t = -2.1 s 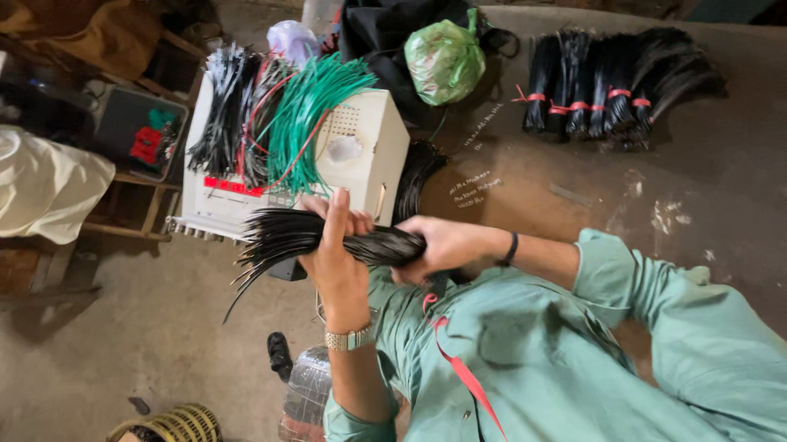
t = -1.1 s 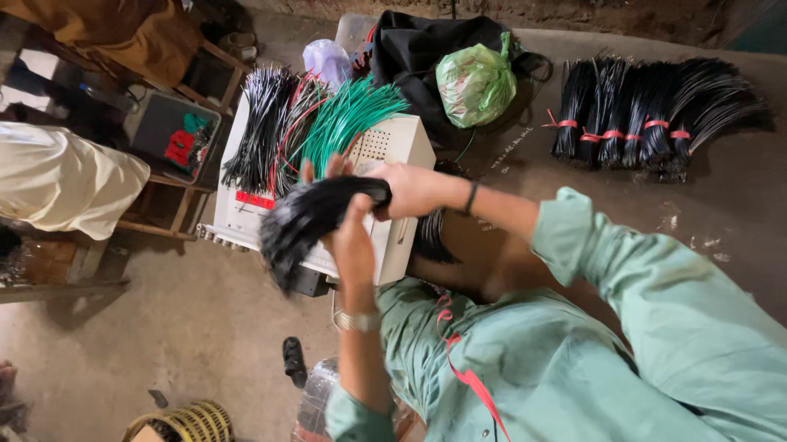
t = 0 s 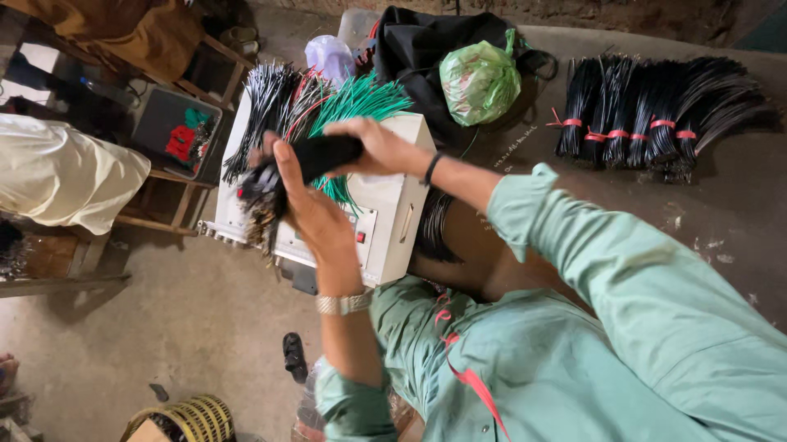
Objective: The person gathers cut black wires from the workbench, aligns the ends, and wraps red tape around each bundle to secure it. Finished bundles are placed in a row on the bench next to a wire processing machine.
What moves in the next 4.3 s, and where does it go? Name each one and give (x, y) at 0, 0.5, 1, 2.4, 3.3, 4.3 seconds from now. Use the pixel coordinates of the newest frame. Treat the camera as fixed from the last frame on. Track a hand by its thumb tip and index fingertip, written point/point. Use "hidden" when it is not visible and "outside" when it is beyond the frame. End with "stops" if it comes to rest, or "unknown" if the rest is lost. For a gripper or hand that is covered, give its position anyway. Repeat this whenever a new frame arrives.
black wire bundle: (299, 165) (319, 188) (320, 174) (314, 175) (327, 265) (314, 188)
left hand: (280, 153)/(272, 132) (294, 182)/(290, 167) (288, 187)/(243, 184) (285, 195)/(245, 187) (300, 232)/(320, 250) (323, 169)/(292, 145)
right hand: (332, 178)/(327, 141) (350, 187)/(346, 166) (349, 185)/(349, 167) (344, 190)/(348, 174) (396, 299)/(383, 277) (349, 189)/(343, 166)

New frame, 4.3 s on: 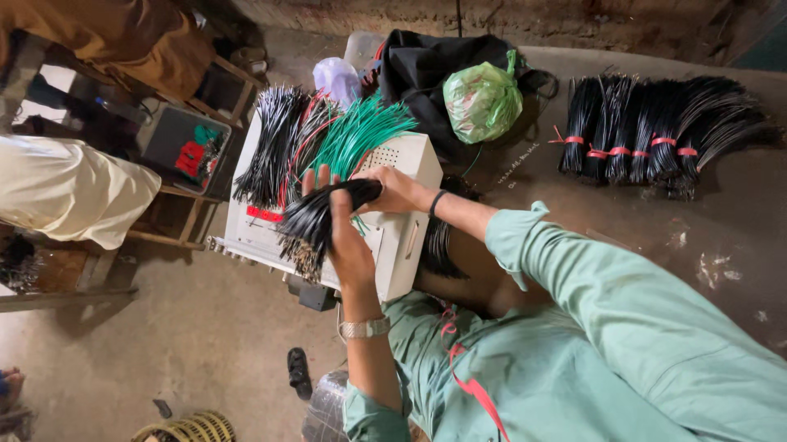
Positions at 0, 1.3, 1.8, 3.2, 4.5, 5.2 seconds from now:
black wire bundle: (323, 211) (393, 413) (404, 392) (491, 323) (507, 251) (512, 252)
red tape strip: (475, 390) (475, 390) (580, 438) (478, 334) (544, 272) (536, 271)
left hand: (334, 195)/(304, 171) (403, 395)/(405, 390) (435, 408)/(432, 402) (506, 347)/(497, 344) (544, 270)/(544, 275) (511, 268)/(503, 276)
right hand: (357, 211)/(352, 187) (403, 396)/(403, 388) (576, 405)/(580, 441) (502, 324)/(482, 325) (554, 277)/(547, 272) (575, 279)/(580, 277)

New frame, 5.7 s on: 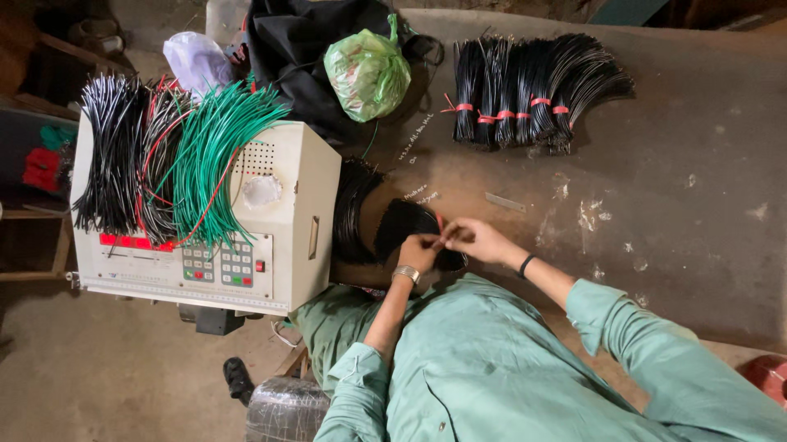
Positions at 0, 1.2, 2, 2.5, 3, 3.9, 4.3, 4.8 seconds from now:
black wire bundle: (409, 225) (411, 226) (401, 219) (419, 184) (405, 198) (415, 205) stops
red tape strip: (440, 233) (445, 248) (427, 225) (443, 266) (428, 245) (420, 246) (423, 251) (419, 255)
small metal blade: (505, 201) (505, 201) (505, 201) (505, 201) (505, 201) (505, 201) (491, 210) (469, 239)
left hand: (449, 239)/(445, 236) (441, 248)/(444, 246) (418, 211)/(432, 237) (483, 285)/(468, 320) (422, 251)/(433, 280) (408, 272)/(399, 263) (410, 268)/(415, 279) (405, 266)/(409, 278)
right hand: (450, 241)/(446, 236) (446, 249)/(446, 248) (414, 255)/(415, 248) (410, 225)/(414, 226) (429, 228)/(430, 199) (502, 200)/(508, 193) (497, 196)/(502, 191) (481, 235)/(476, 227)

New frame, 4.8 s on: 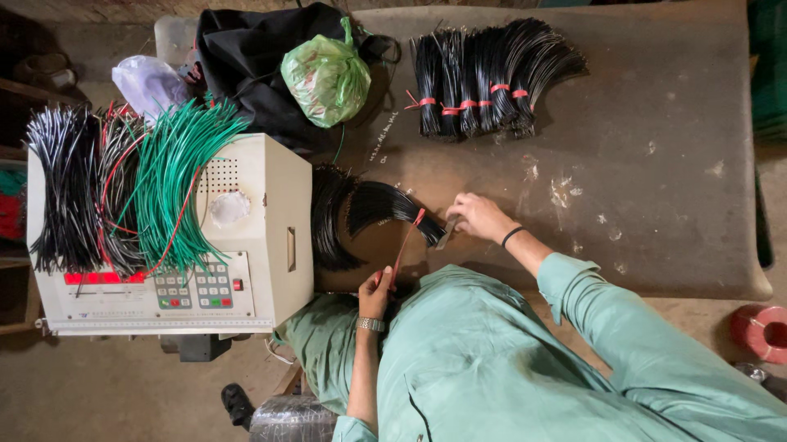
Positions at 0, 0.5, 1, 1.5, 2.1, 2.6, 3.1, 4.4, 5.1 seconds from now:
black wire bundle: (391, 204) (391, 204) (391, 204) (391, 204) (391, 204) (391, 204) (391, 204) (495, 75) (478, 74)
red tape strip: (401, 253) (402, 252) (402, 251) (402, 252) (400, 257) (402, 257) (392, 259) (387, 263) (419, 404)
small metal blade: (448, 231) (445, 236) (453, 232) (453, 221) (434, 237) (422, 229) (446, 206) (458, 194) (458, 194)
left hand: (389, 266)/(394, 278) (391, 267)/(395, 279) (391, 266)/(396, 276) (392, 267)/(397, 276) (396, 268)/(400, 281) (398, 271)/(407, 279) (389, 268)/(399, 273) (386, 268)/(396, 273) outside
right hand: (459, 226)/(452, 218) (457, 228)/(451, 220) (467, 229)/(470, 222) (465, 215)/(459, 216) (448, 236)/(445, 235) (439, 228)/(433, 227) (440, 211)/(449, 190) (483, 135)/(486, 96) (428, 245)/(424, 236)

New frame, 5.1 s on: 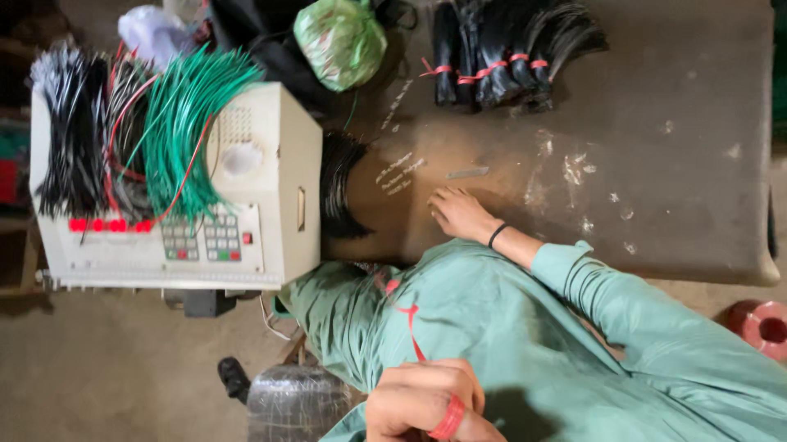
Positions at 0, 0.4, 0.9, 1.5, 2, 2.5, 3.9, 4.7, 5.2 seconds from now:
black wire bundle: (337, 187) (337, 187) (335, 172) (335, 156) (374, 155) (374, 161) (223, 240) (120, 184) (151, 193)
red tape strip: (424, 362) (368, 402) (380, 320) stops
left hand: (463, 426)/(449, 409) outside (261, 392)/(320, 371) (321, 326)/(344, 316) (320, 319)/(343, 313) (320, 316)/(343, 310) (177, 244)/(182, 204) (92, 166)/(53, 145) (157, 166)/(107, 160)
right hand: (435, 216)/(432, 206) (379, 214)/(390, 193) (332, 230)/(351, 179) (328, 211)/(346, 159) (403, 172)/(398, 157) (394, 182)/(400, 175) (308, 241)/(292, 215) (208, 162)/(190, 135) (223, 177)/(198, 156)

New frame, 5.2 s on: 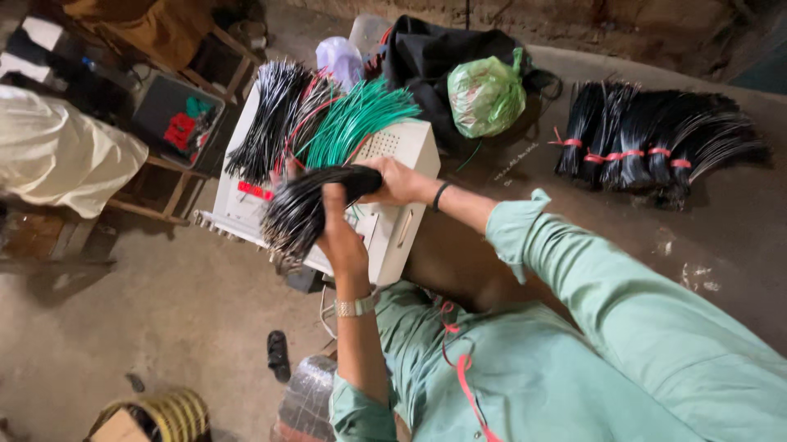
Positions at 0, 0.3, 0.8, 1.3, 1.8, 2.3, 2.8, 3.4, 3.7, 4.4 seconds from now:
black wire bundle: (315, 203) (316, 198) (312, 186) (311, 215) (298, 187) (316, 184) (308, 191) (302, 200) (319, 190) (328, 196)
left hand: (332, 189)/(298, 171) (331, 174)/(301, 164) (349, 172)/(286, 148) (331, 188)/(322, 202) (319, 178)/(239, 166) (309, 185)/(323, 169) (351, 188)/(317, 158) (324, 179)/(284, 152) (342, 168)/(321, 148) (362, 175)/(330, 149)
right hand: (361, 201)/(350, 180) (360, 196)/(349, 177) (353, 198)/(349, 177) (378, 267)/(370, 246) (343, 184)/(335, 152) (354, 191)/(349, 172) (355, 194)/(342, 172) (349, 213)/(344, 195) (350, 190)/(345, 167) (362, 187)/(356, 173)

